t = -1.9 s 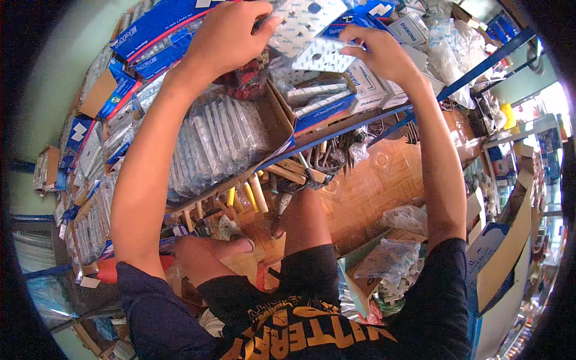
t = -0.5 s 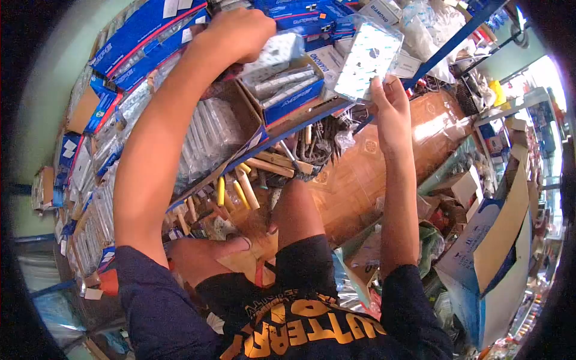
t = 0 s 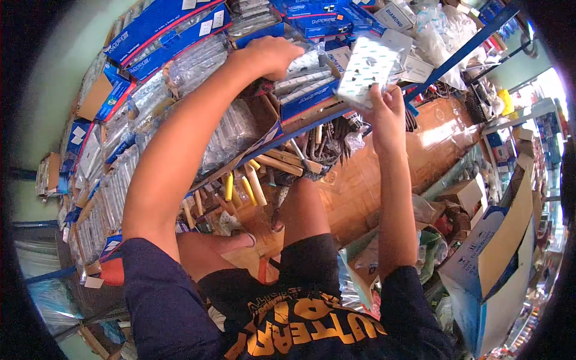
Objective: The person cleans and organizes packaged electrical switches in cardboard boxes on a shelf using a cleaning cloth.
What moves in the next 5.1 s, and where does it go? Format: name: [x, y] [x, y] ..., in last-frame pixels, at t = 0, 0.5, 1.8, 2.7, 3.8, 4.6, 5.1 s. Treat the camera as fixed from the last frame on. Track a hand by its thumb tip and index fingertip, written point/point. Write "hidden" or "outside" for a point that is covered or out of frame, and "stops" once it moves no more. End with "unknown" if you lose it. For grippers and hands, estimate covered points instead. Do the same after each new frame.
red and green patterned cleaning cloth: [258, 87] [264, 108] [229, 87] [180, 254] [184, 290] [194, 285] [214, 286]
white switch in plastic wrap: [303, 63] [305, 73] [287, 69] hidden hidden hidden hidden
white switch in plastic wrap: [367, 70] [350, 80] [381, 110] [243, 279] [184, 262] [215, 254] [229, 273]
left hand: [280, 68]/[293, 57] [304, 86]/[292, 74] [263, 32]/[241, 34] [213, 274]/[187, 249] [181, 286]/[169, 272] [218, 301]/[201, 287] [217, 289]/[205, 274]
right hand: [376, 84]/[375, 86] [357, 89]/[353, 89] [388, 125]/[385, 123] [242, 270]/[231, 247] [193, 282]/[194, 257] [220, 259]/[200, 252] [231, 253]/[209, 266]

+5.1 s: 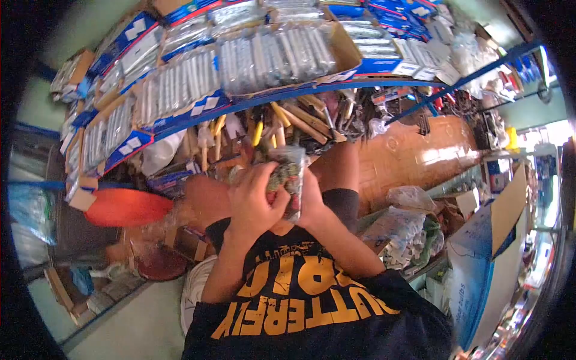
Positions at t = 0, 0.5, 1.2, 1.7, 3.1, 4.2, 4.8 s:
red and green patterned cleaning cloth: [280, 180] [248, 183] [308, 17] outside [308, 154] [327, 162] [317, 188]
white switch in plastic wrap: [292, 175] [395, 94] [384, 13] [358, 26] hidden hidden hidden
white switch in plastic wrap: hidden hidden hidden outside [350, 101] [326, 109] [304, 123]
left hand: [279, 187]/[276, 163] [232, 143]/[250, 149] [352, 25]/[352, 20] outside [322, 119]/[314, 123] [324, 201]/[320, 161] [324, 237]/[306, 191]
right hand: [299, 154]/[274, 162] [406, 96]/[403, 81] [403, 20]/[397, 7] [373, 26]/[364, 18] [364, 104]/[346, 93] [348, 152]/[324, 144] [360, 158]/[320, 136]

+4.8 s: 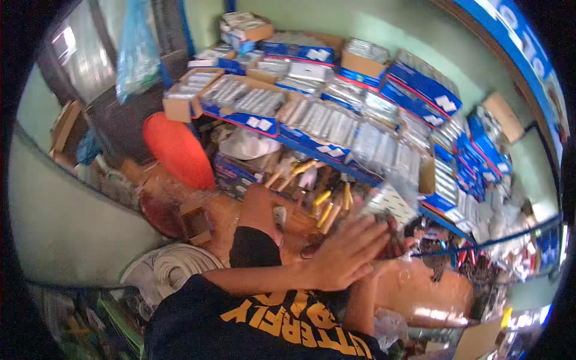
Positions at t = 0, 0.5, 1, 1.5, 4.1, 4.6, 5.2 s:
red and green patterned cleaning cloth: [390, 237] [387, 208] [330, 234] [329, 243] [393, 217] [369, 210] [374, 230]
white switch in plastic wrap: [392, 205] [380, 189] [364, 208] [358, 216] [394, 191] [371, 203] [389, 200]
left hand: [370, 270]/[385, 233] [375, 246]/[384, 212] [348, 206]/[345, 189] [351, 229]/[350, 208] [381, 233]/[394, 199] [346, 214]/[368, 199] [364, 239]/[381, 227]
right hand: [405, 245]/[396, 217] [408, 217]/[388, 197] [372, 209]/[378, 197] unknown

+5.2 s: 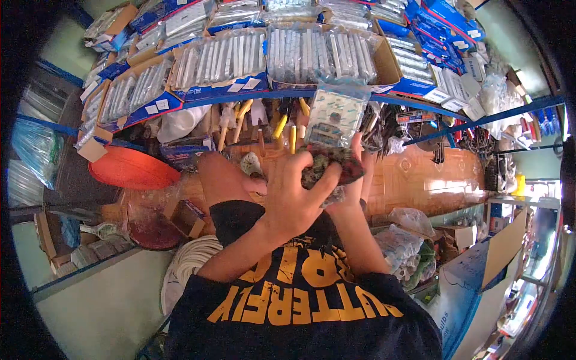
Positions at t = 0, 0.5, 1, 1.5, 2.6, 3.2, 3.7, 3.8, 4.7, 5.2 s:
red and green patterned cleaning cloth: [331, 171] [295, 137] [328, 158] outside [349, 3] [345, 5] [360, 1] [357, 4] outside [366, 6]
white switch in plastic wrap: [335, 121] [352, 126] [409, 107] [477, 52] [403, 36] [405, 42] [407, 43] [407, 43] [407, 43] hidden
white switch in plastic wrap: hidden hidden hidden hidden hidden hidden [412, 34] [411, 35] [408, 21] [419, 1]
left hand: [324, 185]/[339, 165] [294, 148]/[291, 120] [318, 168]/[326, 144] [404, 31]/[394, 20] [391, 29]/[392, 24] [393, 31]/[393, 28] [401, 32]/[401, 28] [402, 32]/[401, 28] [408, 11]/[405, 9] outside
right hand: [367, 135]/[328, 118] [378, 134]/[344, 111] [438, 116]/[408, 94] [485, 55]/[473, 44] [408, 42]/[403, 34] [414, 48]/[411, 43] [427, 48]/[419, 42] [428, 48]/[420, 42] [420, 46]/[409, 40] [425, 46]/[417, 34]

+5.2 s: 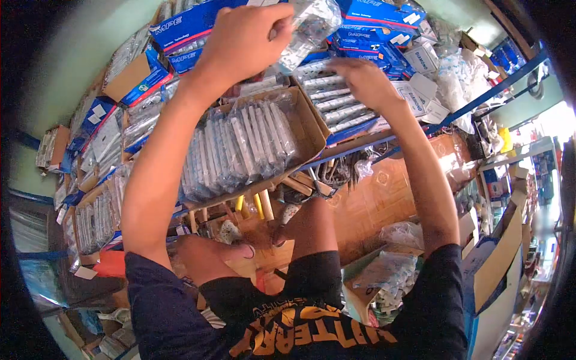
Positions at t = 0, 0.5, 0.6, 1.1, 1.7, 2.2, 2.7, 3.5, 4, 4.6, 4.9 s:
red and green patterned cleaning cloth: [236, 87] [221, 240] [210, 271] [276, 304] [277, 295] [209, 290] [216, 309] [208, 282] [206, 292] [219, 289] [231, 293]
white switch in plastic wrap: [309, 31] [270, 239] [272, 259] [256, 280] [257, 262] [233, 300] [240, 285] [231, 278] [237, 261] [245, 251] [254, 266]
left hand: [292, 32]/[285, 27] [257, 265]/[250, 265] [269, 296]/[262, 295] [281, 327]/[278, 312] [276, 312]/[268, 297] [205, 296]/[200, 278] [204, 309]/[197, 283] [212, 302]/[197, 281] [205, 306]/[186, 286] [260, 312]/[254, 299] [225, 304]/[220, 296]
right hand: [350, 75]/[335, 65] [282, 236]/[281, 201] [272, 267]/[273, 227] [284, 271]/[236, 270] [284, 266]/[237, 244] [230, 320]/[218, 284] [243, 309]/[233, 258] [258, 269]/[231, 252] [227, 279]/[233, 252] [260, 259]/[243, 252] [268, 257]/[239, 248]

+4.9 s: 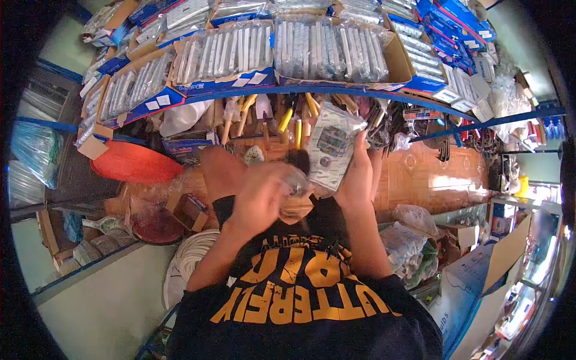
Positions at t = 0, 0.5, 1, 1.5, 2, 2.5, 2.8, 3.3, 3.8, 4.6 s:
red and green patterned cleaning cloth: [295, 173] [306, 158] [384, 138] [352, 16] [366, 8] [384, 33] [361, 20] [362, 19] [380, 38] [383, 214]
white switch in plastic wrap: [332, 148] [328, 171] [426, 101] outside outside [418, 35] [419, 36] [421, 37] [415, 38] [415, 38]
white switch in plastic wrap: hidden hidden hidden [409, 27] [452, 19] [481, 83] [464, 78] [467, 77] [439, 139] [370, 175]
left hand: [280, 187]/[280, 174] [314, 183]/[327, 163] [400, 132]/[404, 94] outside outside [400, 28]/[402, 26] [400, 33]/[406, 35] [405, 33]/[408, 34] outside/[405, 3] [364, 239]/[390, 220]
right hand: [366, 130]/[331, 120] [349, 142]/[321, 137] [458, 103]/[439, 71] [420, 28]/[420, 21] [462, 29]/[465, 24] [474, 89]/[473, 91] [455, 80]/[456, 85] [460, 83]/[460, 89] [445, 155]/[441, 151] [381, 215]/[379, 188]

